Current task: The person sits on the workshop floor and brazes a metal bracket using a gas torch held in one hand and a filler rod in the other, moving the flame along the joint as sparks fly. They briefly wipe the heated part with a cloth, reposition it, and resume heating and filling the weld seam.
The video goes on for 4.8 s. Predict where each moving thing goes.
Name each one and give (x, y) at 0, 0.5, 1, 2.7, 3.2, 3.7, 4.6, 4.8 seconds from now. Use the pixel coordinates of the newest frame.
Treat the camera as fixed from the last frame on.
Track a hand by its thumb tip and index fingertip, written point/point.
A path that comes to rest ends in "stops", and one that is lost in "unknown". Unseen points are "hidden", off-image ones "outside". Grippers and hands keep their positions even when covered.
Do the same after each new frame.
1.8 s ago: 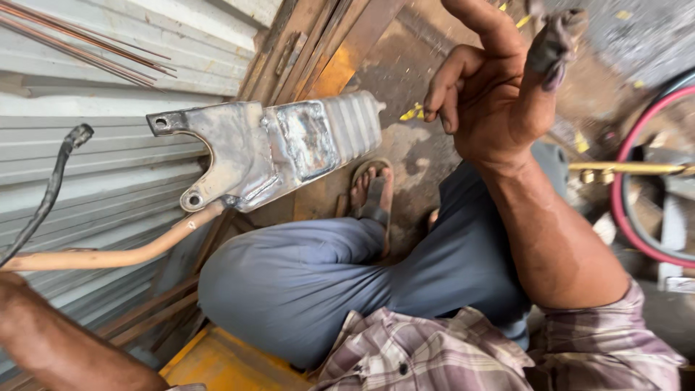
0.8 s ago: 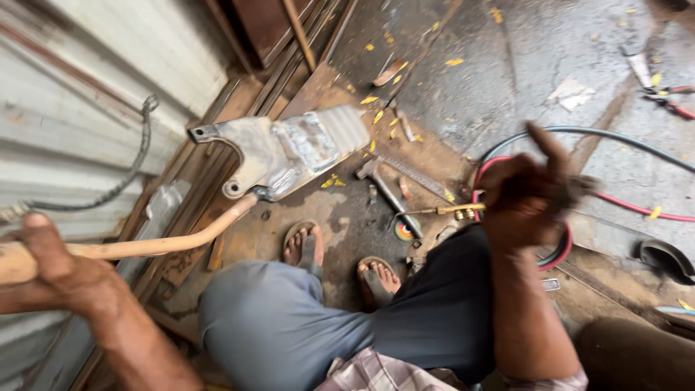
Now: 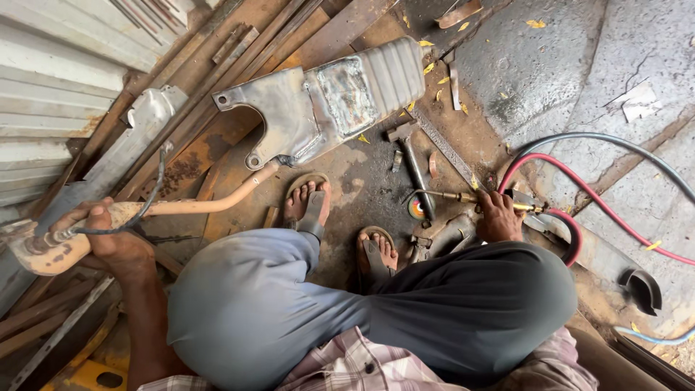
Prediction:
metal exhaust muffler with bracket and bent pipe: (301, 113) (314, 95) (323, 63) (345, 86) (343, 103) (342, 118) (324, 117) (324, 117)
brass gas torch with hoses: (474, 198) (471, 208) (411, 182) (519, 195) (567, 246) (554, 231) (536, 210) (536, 175)
left hand: (76, 188)/(45, 186) (62, 153)/(63, 177) (36, 103)/(47, 102) (129, 108)/(91, 92) unknown
right hand: (475, 215)/(471, 178) (479, 233)/(480, 223) (419, 216)/(418, 203) (490, 214)/(494, 199) (552, 258)/(539, 238) (524, 270)/(521, 250) (501, 219)/(497, 210) (486, 190)/(489, 194)

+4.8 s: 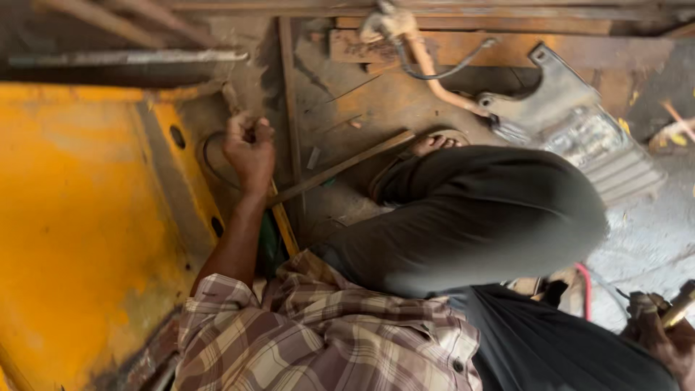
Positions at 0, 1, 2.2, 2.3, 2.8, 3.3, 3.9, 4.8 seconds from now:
brass gas torch with hoses: (675, 310) (684, 324) (540, 200) (536, 200) (528, 197) (533, 195) (535, 192) (524, 195)
thin filler rod: hidden hidden (594, 118) (587, 116) (578, 116) (573, 118) hidden hidden
left hand: (266, 98)/(257, 91) (394, 121)/(374, 91) (575, 118)/(586, 107) (566, 120)/(574, 110) (557, 126)/(562, 120) (552, 129)/(559, 123) (551, 153)/(552, 149) (555, 195)/(549, 188)
right hand: (636, 287)/(631, 291) (631, 325)/(633, 326) (526, 218)/(520, 219) (521, 219)/(515, 220) (509, 219)/(509, 223) (520, 214)/(519, 200) (517, 221)/(517, 209) (510, 217)/(501, 216)

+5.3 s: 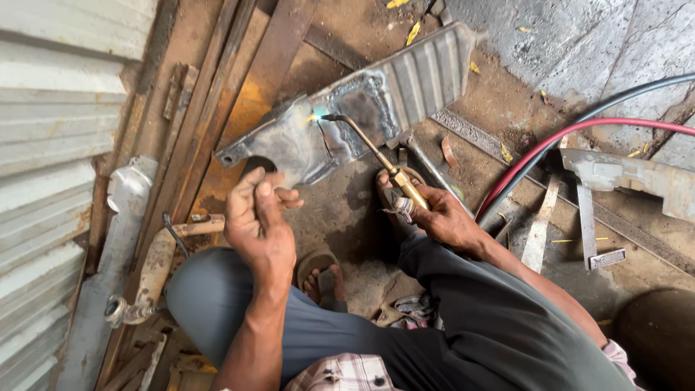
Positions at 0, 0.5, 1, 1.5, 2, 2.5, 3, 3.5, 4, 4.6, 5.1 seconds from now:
left hand: (267, 186)/(265, 171) (291, 168)/(284, 163) (300, 172)/(294, 172) (303, 172)/(294, 174) (304, 172)/(296, 171) (307, 169)/(299, 167) (309, 168)/(301, 166) (310, 164)/(302, 164) (312, 164)/(302, 165) (315, 168)/(306, 171) (318, 167)/(307, 174)
right hand: (401, 205)/(398, 203) (400, 204)/(398, 204) (401, 204)/(402, 207) (400, 202)/(402, 207) (402, 203)/(405, 206) (401, 199)/(398, 196) (401, 197)/(403, 200) (402, 197)/(406, 203) (405, 196)/(408, 202) (409, 197)/(412, 201) (402, 192)/(404, 195)

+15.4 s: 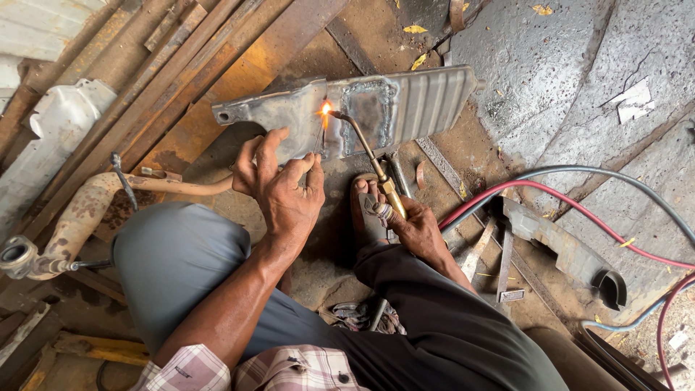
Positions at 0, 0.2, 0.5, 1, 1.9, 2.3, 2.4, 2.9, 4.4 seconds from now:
left hand: (321, 151)/(315, 158) (325, 146)/(317, 153) (324, 146)/(318, 154) (321, 153)/(315, 157) (326, 144)/(319, 152) (327, 146)/(323, 149) (326, 149)/(322, 150) (326, 147)/(320, 150) (328, 146)/(320, 144)

